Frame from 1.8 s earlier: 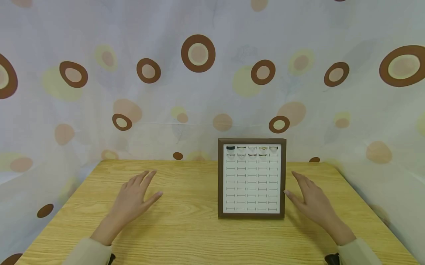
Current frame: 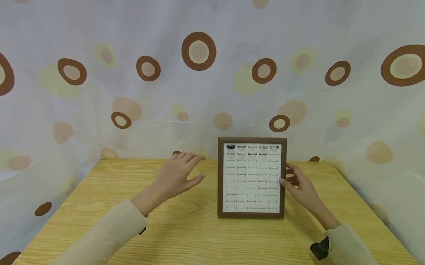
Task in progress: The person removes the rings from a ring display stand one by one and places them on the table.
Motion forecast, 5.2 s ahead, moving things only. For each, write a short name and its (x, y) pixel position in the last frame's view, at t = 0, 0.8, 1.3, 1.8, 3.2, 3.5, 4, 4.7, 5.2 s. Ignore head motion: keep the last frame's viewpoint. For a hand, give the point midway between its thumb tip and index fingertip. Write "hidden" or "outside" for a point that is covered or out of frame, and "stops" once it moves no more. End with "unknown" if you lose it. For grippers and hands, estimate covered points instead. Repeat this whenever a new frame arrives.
thin silver ring: (230, 154) (230, 154) (230, 154) hidden (230, 155) (230, 154) (230, 155) (218, 157) (196, 171)
left hand: (210, 165) (231, 163) (236, 155) (235, 155) (235, 154) (235, 155) (234, 155) (222, 159) (203, 170)

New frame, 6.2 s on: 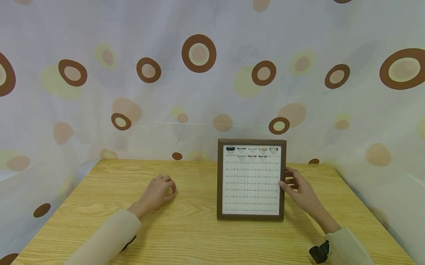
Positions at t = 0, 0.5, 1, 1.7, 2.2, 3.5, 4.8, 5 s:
left hand: (182, 191) (182, 193) (181, 194) (188, 185) (202, 171) (234, 151) stops

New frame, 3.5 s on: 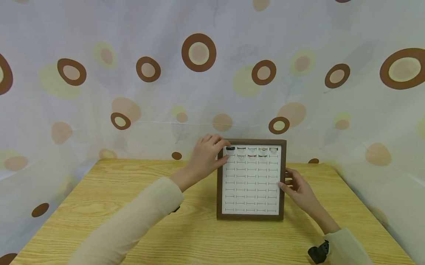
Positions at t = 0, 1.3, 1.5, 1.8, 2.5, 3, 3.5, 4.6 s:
wide black ring: (230, 148) (230, 149) (230, 149) (230, 149) (230, 149) (226, 148) (209, 159) (187, 196)
left hand: (234, 150) (235, 149) (235, 149) (235, 149) (234, 149) (230, 152) (214, 162) (194, 196)

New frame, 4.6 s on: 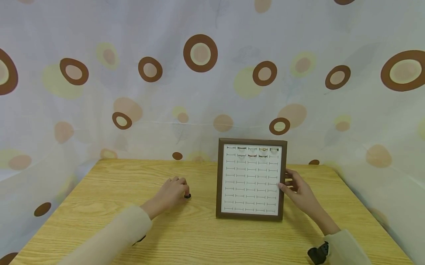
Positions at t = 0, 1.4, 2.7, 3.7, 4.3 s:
left hand: (194, 196) (195, 194) (230, 168) (245, 156) (246, 154)

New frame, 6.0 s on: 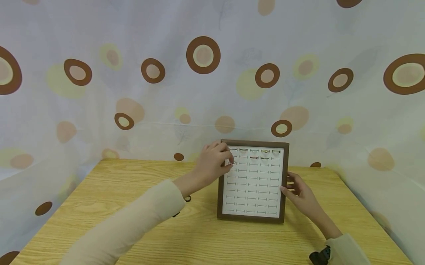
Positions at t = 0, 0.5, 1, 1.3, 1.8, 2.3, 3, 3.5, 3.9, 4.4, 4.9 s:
pale silver ring: (232, 163) (215, 177) (199, 194) (198, 200) stops
left hand: (237, 164) (219, 176) (206, 192) (203, 197) (203, 202) (203, 202) (204, 195) (211, 177) (220, 168) (234, 158) (244, 152)

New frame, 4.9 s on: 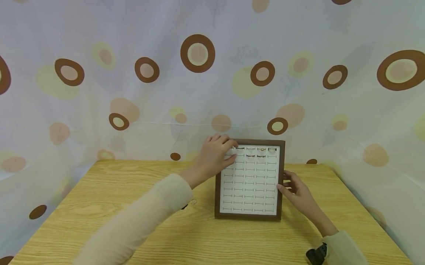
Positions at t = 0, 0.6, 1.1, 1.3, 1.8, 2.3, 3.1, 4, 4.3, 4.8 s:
thin dark ring: (240, 149) (240, 148) (240, 148) (240, 148) (239, 149) (239, 148) (239, 149) (227, 154) (210, 162) (186, 183)
left hand: (240, 151) (244, 148) (243, 148) (243, 148) (243, 148) (243, 148) (243, 148) (230, 154) (214, 162) (192, 182)

